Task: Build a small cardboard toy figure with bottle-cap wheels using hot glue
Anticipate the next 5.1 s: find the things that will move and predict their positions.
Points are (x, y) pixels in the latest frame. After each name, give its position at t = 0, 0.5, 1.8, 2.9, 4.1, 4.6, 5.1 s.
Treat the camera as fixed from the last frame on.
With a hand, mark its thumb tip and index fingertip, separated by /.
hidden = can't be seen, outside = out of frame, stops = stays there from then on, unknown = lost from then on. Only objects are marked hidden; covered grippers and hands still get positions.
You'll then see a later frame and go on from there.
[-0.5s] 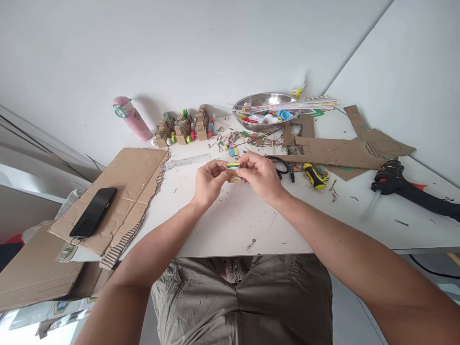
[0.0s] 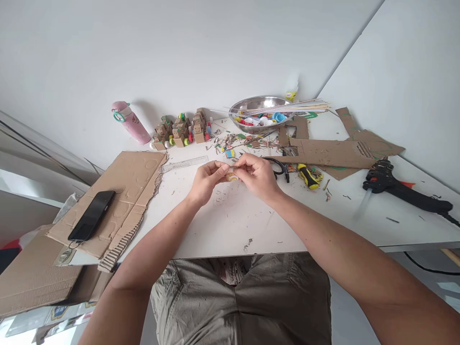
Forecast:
small yellow-striped cardboard piece: (231, 177) (231, 177) (227, 171) (224, 165) (224, 163) (223, 165) (223, 169)
left hand: (235, 167)/(225, 170) (233, 169)/(223, 168) (230, 166)/(221, 169) (225, 156)/(218, 163) (225, 158)/(214, 161) (225, 155)/(218, 162) (224, 153)/(223, 166)
right hand: (228, 171)/(235, 173) (220, 171)/(227, 170) (222, 172)/(223, 166) (233, 165)/(241, 166) (226, 166)/(226, 161) (229, 167)/(224, 164) (230, 168)/(222, 167)

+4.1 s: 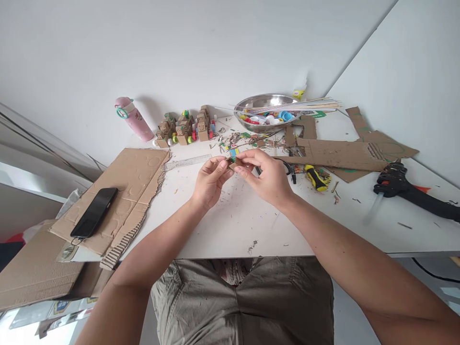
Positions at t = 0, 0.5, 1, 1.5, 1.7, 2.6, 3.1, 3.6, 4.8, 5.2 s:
small yellow-striped cardboard piece: (230, 163) (229, 165) (229, 168) (230, 168) (230, 167) (231, 167) (232, 167) (243, 178) (238, 174) (240, 169)
small green-marked cardboard piece: (235, 162) (235, 164) (236, 167) (238, 167) (237, 167) (237, 165) (238, 166) (245, 154) (244, 186) (244, 186)
left hand: (230, 158)/(219, 160) (230, 154)/(223, 161) (230, 152)/(228, 165) (236, 158)/(234, 165) (237, 160)/(234, 165) (237, 160)/(229, 171) (236, 158)/(228, 170) (246, 175)/(246, 177) (239, 171)/(237, 162) (251, 184)/(232, 167)
right hand: (231, 166)/(231, 160) (234, 167)/(230, 163) (235, 168)/(227, 167) (234, 168)/(226, 166) (234, 168)/(225, 165) (234, 167)/(227, 163) (234, 168)/(229, 165) (241, 157)/(242, 153) (234, 169)/(237, 172) (240, 165)/(247, 166)

